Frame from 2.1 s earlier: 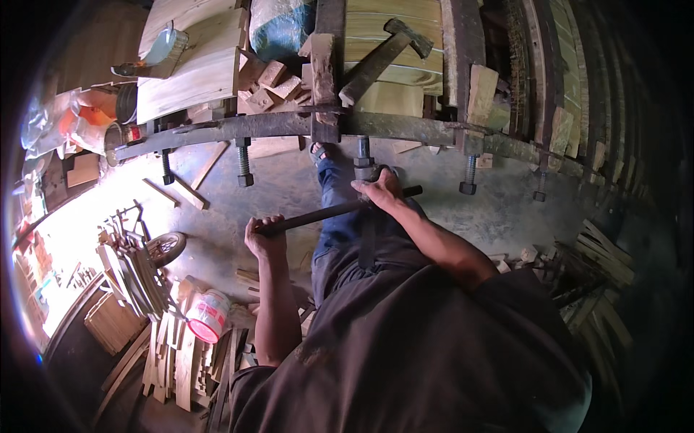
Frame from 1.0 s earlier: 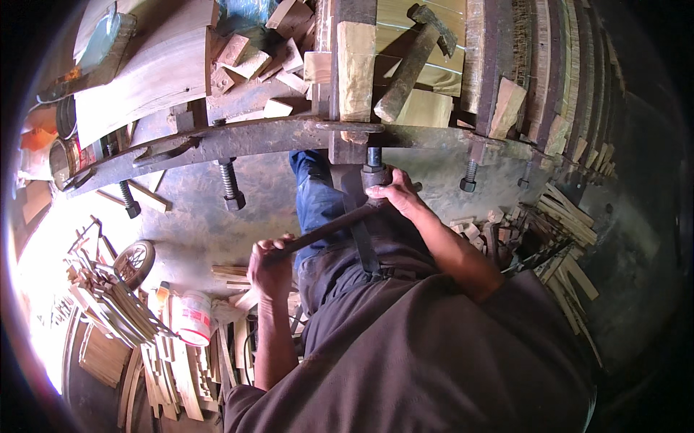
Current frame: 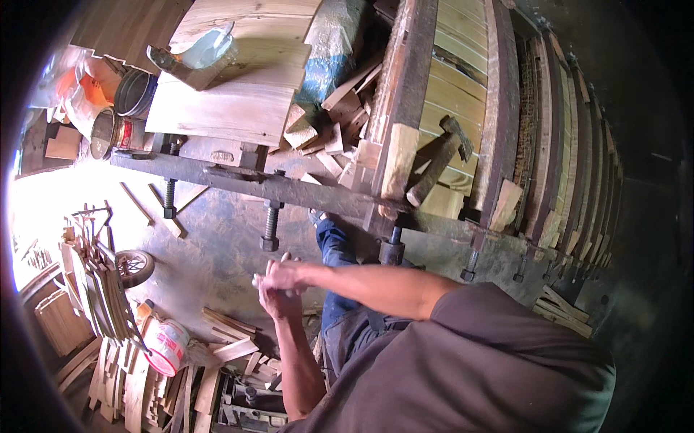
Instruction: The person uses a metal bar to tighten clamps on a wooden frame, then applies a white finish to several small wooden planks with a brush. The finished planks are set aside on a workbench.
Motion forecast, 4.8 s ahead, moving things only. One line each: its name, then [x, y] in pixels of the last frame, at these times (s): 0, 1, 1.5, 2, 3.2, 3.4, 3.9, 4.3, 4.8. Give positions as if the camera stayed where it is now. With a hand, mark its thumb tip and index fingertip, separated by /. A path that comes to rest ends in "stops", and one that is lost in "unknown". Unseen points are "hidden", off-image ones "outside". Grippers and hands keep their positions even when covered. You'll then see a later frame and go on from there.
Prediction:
metal T-bar socket wrench: [363, 273] [428, 309] [422, 290] [409, 300] [363, 274] [361, 269] [357, 268] [347, 271] [349, 274]
steel clamp bolt: [396, 236] [398, 243] [396, 236] [396, 236] [386, 233] [386, 231] [383, 236] [368, 236] [378, 235]
left hand: [259, 277]/[277, 259] [393, 338]/[405, 312] [470, 325]/[468, 304] [466, 337]/[470, 327] [270, 267]/[287, 270] [268, 257]/[287, 259] [269, 253]/[273, 259] [263, 259]/[265, 264] [252, 275]/[262, 280]
right hand: [260, 283]/[271, 278] [426, 343]/[417, 336] [442, 251]/[435, 257] [391, 263]/[381, 260] [376, 252]/[388, 245] [374, 251]/[392, 239] [404, 281]/[408, 263] [402, 266]/[402, 264] [347, 281]/[344, 270]

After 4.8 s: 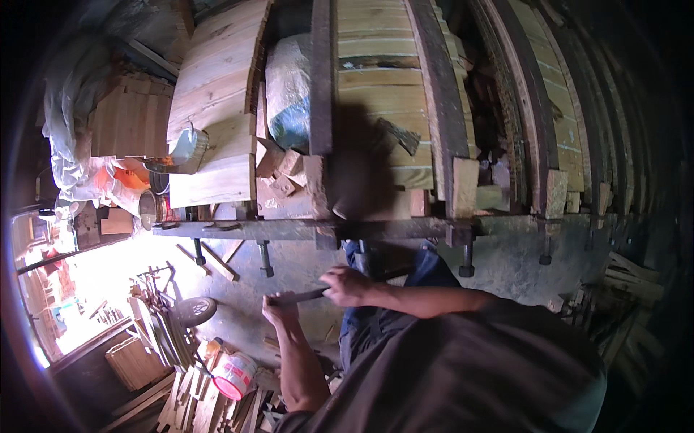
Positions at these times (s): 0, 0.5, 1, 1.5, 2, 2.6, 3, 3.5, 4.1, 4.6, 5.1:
metal T-bar socket wrench: [342, 287] [372, 269] [367, 269] [369, 267] [369, 294] [365, 292] [369, 294] [388, 284] [445, 312] [450, 302] [429, 297]
steel clamp bolt: [363, 249] [383, 246] [373, 241] [361, 236] [367, 253] [366, 242] stops
left hand: [266, 293]/[272, 297] [282, 296]/[288, 295] [262, 296]/[272, 291] [267, 322]/[276, 308] [363, 337]/[363, 313] [341, 324]/[347, 335] [354, 326]/[356, 338] [366, 305]/[368, 313] [423, 336]/[432, 330] [397, 332]/[399, 315] [400, 321]/[407, 301]
right hand: [328, 293]/[327, 284] [264, 299]/[282, 298] [271, 298]/[279, 300] [281, 328]/[280, 323] [368, 344]/[362, 342] [391, 290]/[380, 281] [398, 294]/[390, 281] [408, 281]/[395, 286] [465, 293]/[457, 287] [457, 290]/[454, 290] [449, 278]/[446, 282]

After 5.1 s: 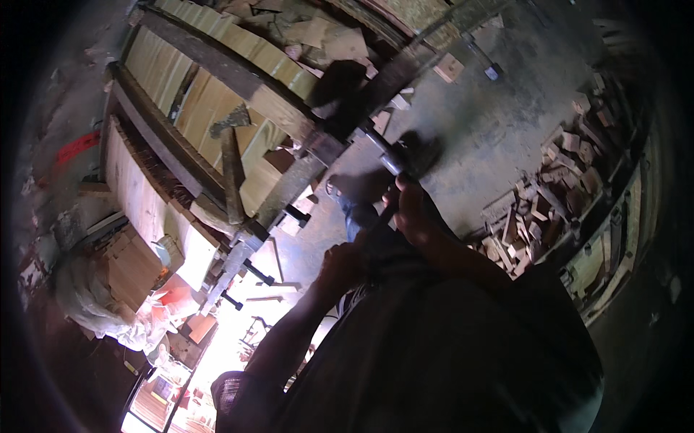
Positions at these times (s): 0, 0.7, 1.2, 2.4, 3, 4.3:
metal T-bar socket wrench: [386, 212] [410, 193] [410, 194] [322, 269] [342, 249] [312, 248]
steel clamp bolt: [297, 215] [297, 215] [297, 215] [304, 213] [320, 205] [305, 209]
left hand: [366, 258]/[362, 234] [370, 226]/[371, 220] [373, 231]/[368, 227] [293, 311]/[298, 313] [302, 291]/[306, 290] [282, 312]/[281, 288]
right hand: [398, 175]/[398, 182] [395, 182]/[399, 178] [402, 181]/[406, 185] [326, 247]/[328, 251] [329, 247]/[329, 246] [288, 312]/[305, 299]

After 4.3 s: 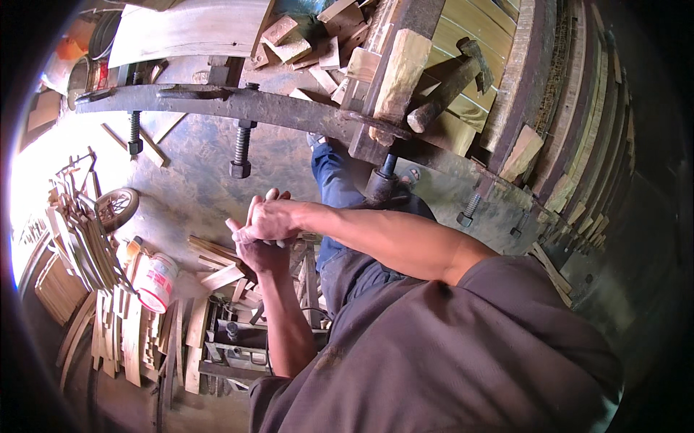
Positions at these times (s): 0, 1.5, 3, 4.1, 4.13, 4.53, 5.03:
metal T-bar socket wrench: [369, 206] [373, 185] [374, 262] [329, 201] [329, 203] [342, 208] [334, 201]
steel clamp bolt: [389, 165] [371, 138] [378, 160] [383, 161] [383, 162] [385, 165] [374, 157]
left hand: [225, 223]/[258, 196] [236, 232]/[245, 210] [344, 295]/[349, 308] [234, 183]/[243, 192] [233, 188]/[242, 198] [230, 195]/[239, 208] [219, 203]/[232, 212]
right hand: [242, 234]/[263, 228] [265, 260]/[264, 251] [384, 229]/[381, 223] [362, 193]/[377, 185] [363, 194]/[377, 186] [307, 222]/[298, 206] [289, 224]/[277, 215]

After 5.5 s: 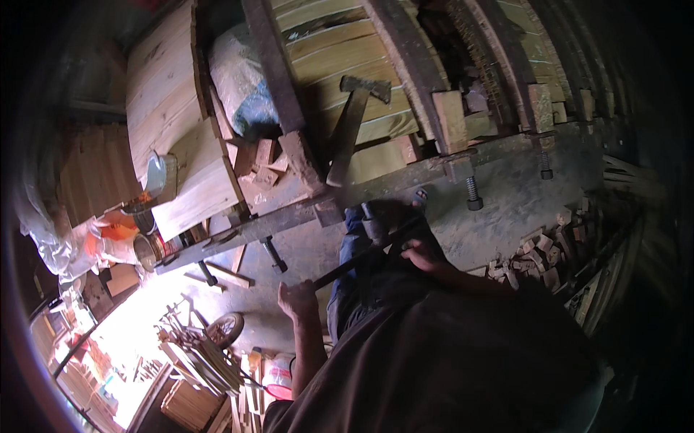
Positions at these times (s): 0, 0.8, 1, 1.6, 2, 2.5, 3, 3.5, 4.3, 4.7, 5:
metal T-bar socket wrench: [360, 258] [431, 253] [446, 246] [445, 237] [453, 232] [473, 236] [456, 253] [445, 246] [417, 210] [437, 194] [437, 194]
steel clamp bolt: [473, 193] [473, 193] [473, 193] [472, 185] [490, 186] [511, 196] [499, 194] [484, 192] hidden hidden hidden
left hand: [283, 285]/[290, 292] [345, 268]/[350, 277] [369, 256]/[370, 267] [384, 254]/[379, 254] [404, 255]/[391, 265] [436, 262]/[420, 274] [448, 275]/[438, 271] [422, 273]/[417, 267] [292, 277]/[286, 266] [305, 313]/[302, 305] [281, 213]/[275, 199]
right hand: [399, 255]/[400, 253] [461, 237]/[460, 233] [474, 232]/[471, 226] [477, 218]/[474, 213] [421, 268]/[404, 260] [435, 262]/[420, 255] [449, 251]/[442, 241] [438, 239]/[438, 237] [422, 214]/[420, 207] [388, 180]/[389, 166] [348, 117]/[361, 116]

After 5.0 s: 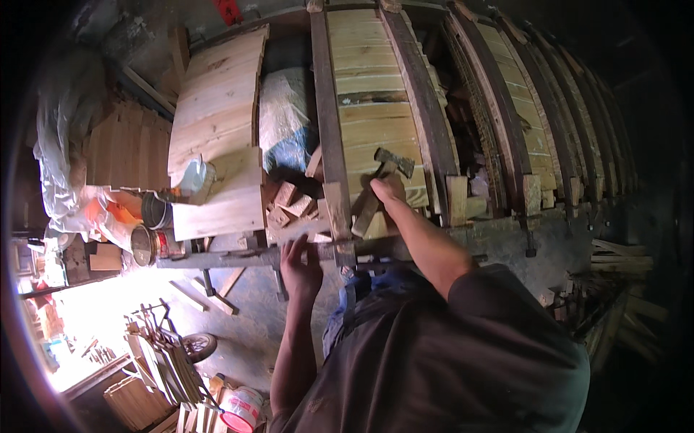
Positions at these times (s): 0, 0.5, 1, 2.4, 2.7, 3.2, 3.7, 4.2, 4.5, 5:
wooden-handled hatchet: [380, 189] outside outside [384, 126] [391, 161] [348, 209] hidden hidden hidden hidden
pale blue glue scoop with brush: [194, 181] [194, 181] [194, 181] [194, 181] [194, 181] [194, 181] [194, 181] [191, 196] [193, 204] [183, 207]
left hand: [309, 248]/[307, 235] [335, 151]/[309, 133] [339, 153]/[312, 139] [338, 152]/[317, 135] [250, 300]/[239, 290] [220, 393]/[216, 390] [205, 357]/[201, 351] [164, 322]/[162, 314] [148, 303]/[150, 296] [138, 308]/[141, 301]
right hand: [373, 184]/[382, 185] outside outside [403, 156]/[409, 148] [403, 168]/[404, 170] [321, 236]/[321, 219] [199, 224]/[198, 203] [178, 212]/[184, 207] [197, 225]/[200, 206] [187, 273]/[185, 259]

